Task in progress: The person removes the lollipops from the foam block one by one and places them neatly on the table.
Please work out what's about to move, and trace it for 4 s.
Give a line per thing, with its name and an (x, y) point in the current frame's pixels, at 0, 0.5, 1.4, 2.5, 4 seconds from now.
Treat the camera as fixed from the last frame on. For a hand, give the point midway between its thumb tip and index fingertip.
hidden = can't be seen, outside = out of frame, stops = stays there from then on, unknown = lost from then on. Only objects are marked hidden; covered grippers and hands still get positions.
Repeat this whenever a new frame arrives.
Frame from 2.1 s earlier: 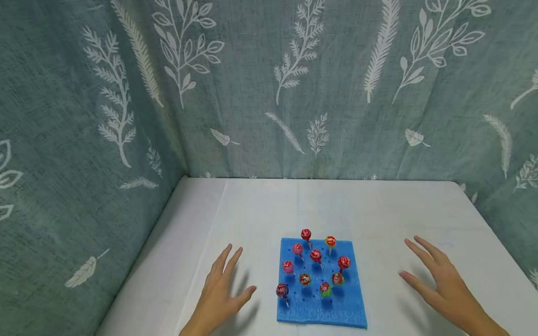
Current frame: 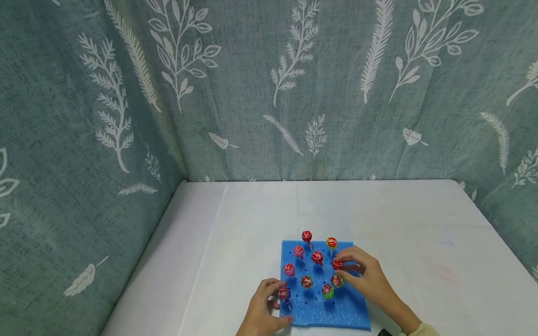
red lollipop: (338, 265) (342, 260) (359, 243) (365, 230) (359, 223)
right hand: (327, 264) (331, 259) (349, 240) (354, 228) (347, 219)

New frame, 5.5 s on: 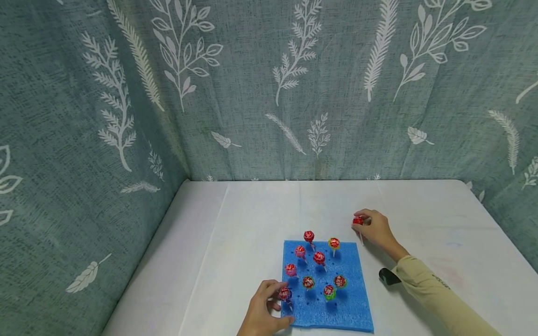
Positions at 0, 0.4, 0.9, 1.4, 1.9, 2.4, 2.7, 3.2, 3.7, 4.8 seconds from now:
yellow lollipop: (334, 244) (334, 244) (334, 244) (334, 244) (334, 244) (334, 244) (334, 244) (333, 244) (334, 244) (342, 235)
right hand: (346, 220) (346, 219) (345, 216) (341, 219) (336, 225) (331, 233) (328, 238) (322, 242) (324, 244) (332, 235)

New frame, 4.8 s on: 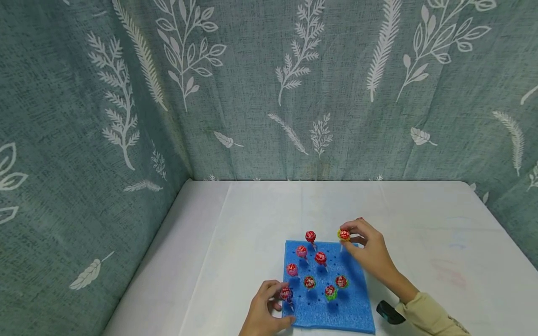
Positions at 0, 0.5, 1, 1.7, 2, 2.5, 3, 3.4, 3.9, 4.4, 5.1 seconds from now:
yellow lollipop: (344, 235) (353, 231) (360, 228) (369, 224) (374, 223) stops
right hand: (333, 235) (342, 231) (350, 228) (359, 223) (362, 221) stops

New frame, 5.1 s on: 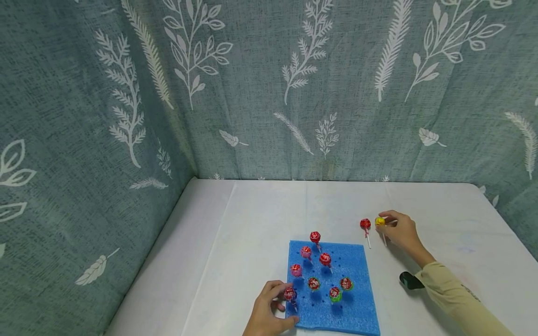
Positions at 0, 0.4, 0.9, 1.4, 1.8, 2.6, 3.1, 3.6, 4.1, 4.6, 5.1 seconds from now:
right hand: (370, 220) (370, 220) (374, 218) (374, 220) (371, 229) (354, 254) (343, 270) (335, 279) (332, 284) (332, 284) (332, 280)

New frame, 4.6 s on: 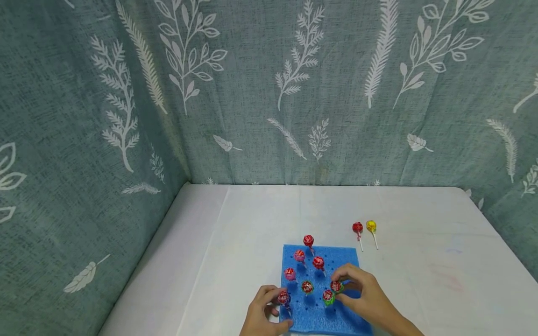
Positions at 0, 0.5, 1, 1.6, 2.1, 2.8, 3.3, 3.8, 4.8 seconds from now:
green and red lollipop: (336, 287) (338, 282) (345, 274) (356, 264) (365, 254) (377, 244) (381, 238) (385, 234) (387, 226)
right hand: (325, 287) (325, 282) (332, 274) (344, 264) (353, 254) (365, 244) (369, 237) (373, 233) (375, 224)

